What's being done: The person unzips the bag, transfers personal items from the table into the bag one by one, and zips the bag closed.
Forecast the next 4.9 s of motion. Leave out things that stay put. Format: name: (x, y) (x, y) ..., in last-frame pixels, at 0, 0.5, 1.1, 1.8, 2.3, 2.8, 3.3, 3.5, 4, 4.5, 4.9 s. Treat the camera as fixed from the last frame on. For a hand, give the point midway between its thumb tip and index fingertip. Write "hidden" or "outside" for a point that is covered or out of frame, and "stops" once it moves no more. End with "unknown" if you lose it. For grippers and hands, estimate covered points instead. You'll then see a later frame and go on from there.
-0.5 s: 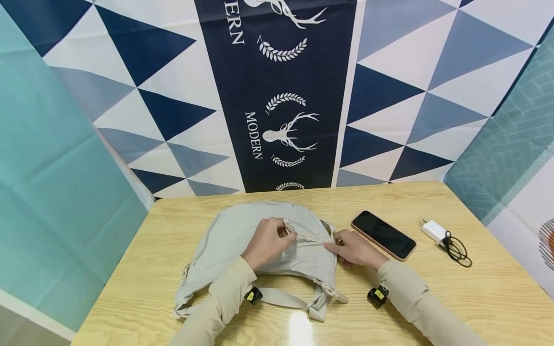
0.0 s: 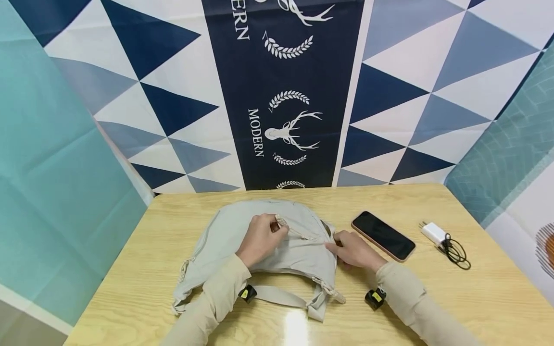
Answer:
left hand: (293, 231) (282, 228) (258, 236) (217, 251) (190, 261) (177, 272) (185, 283) (186, 282) (212, 261) (257, 241) (269, 247)
right hand: (339, 250) (340, 249) (339, 249) (340, 250) (339, 250) (340, 250) (340, 249) (339, 250) (333, 243) (291, 257) (290, 266)

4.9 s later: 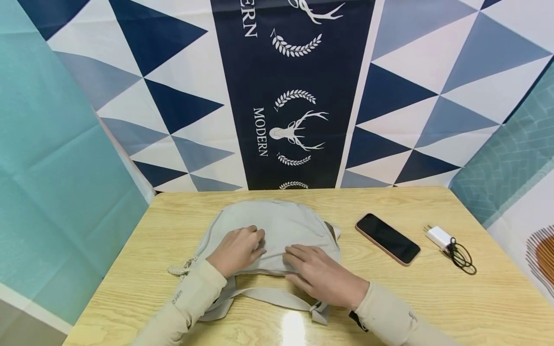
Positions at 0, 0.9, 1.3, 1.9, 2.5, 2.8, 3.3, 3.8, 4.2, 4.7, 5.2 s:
smartphone in pink case: (388, 238) (388, 238) (388, 238) (388, 238) (388, 238) (388, 238) (388, 238) (386, 239) (386, 239) (387, 238) (373, 238)
left hand: (273, 248) (264, 233) (265, 211) (265, 200) (265, 196) (266, 203) (264, 207) stops
right hand: (294, 268) (295, 275) (292, 273) (277, 267) (286, 271) (299, 270) (360, 254) (400, 252) (404, 251) (402, 248) (399, 246)

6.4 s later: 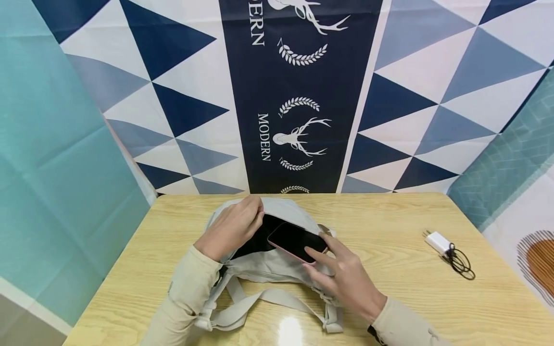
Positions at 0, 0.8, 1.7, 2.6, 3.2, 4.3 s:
smartphone in pink case: (298, 243) (291, 248) (282, 237) (276, 233) (271, 226) (266, 226)
right hand: (315, 258) (301, 269) (291, 252) (282, 248) (284, 239) (280, 263)

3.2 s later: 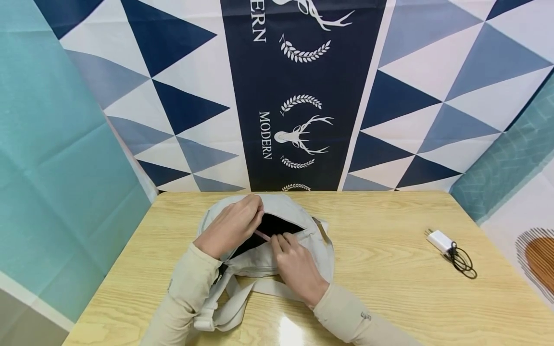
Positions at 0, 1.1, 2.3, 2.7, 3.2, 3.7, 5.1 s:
white charger with black cable: (450, 248) (450, 248) (450, 248) (450, 248) (450, 248) (448, 249) (453, 266)
right hand: (286, 240) (282, 263) (284, 267) (308, 277) (384, 252) (449, 248) (469, 275)

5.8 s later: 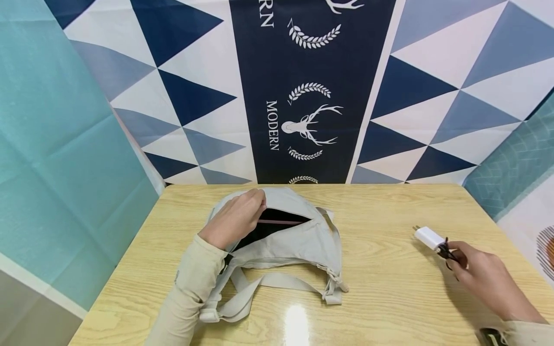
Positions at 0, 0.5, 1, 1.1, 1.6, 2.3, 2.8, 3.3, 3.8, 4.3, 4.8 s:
white charger with black cable: (441, 246) (427, 243) (399, 241) (393, 241) (357, 239) (300, 227) (296, 225) (287, 222) (291, 222) stops
right hand: (457, 256) (444, 252) (416, 250) (410, 249) (374, 246) (318, 231) (312, 230) (305, 229) (311, 252) (296, 245) (292, 254)

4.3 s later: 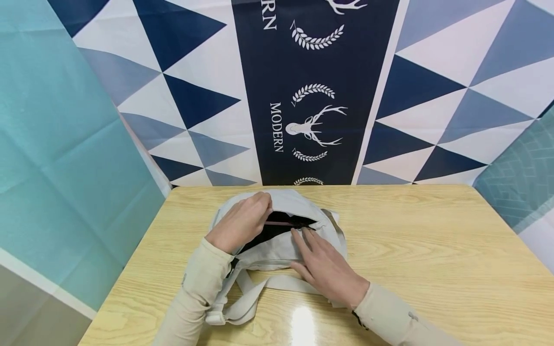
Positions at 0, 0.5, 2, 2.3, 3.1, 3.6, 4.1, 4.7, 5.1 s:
left hand: (279, 212) (279, 211) (268, 219) (240, 230) (208, 255) (207, 252) (232, 264) (231, 274) (229, 276)
right hand: (301, 247) (297, 256) (285, 277) (270, 285) (216, 274) (219, 266) (229, 248) (247, 248) (256, 243)

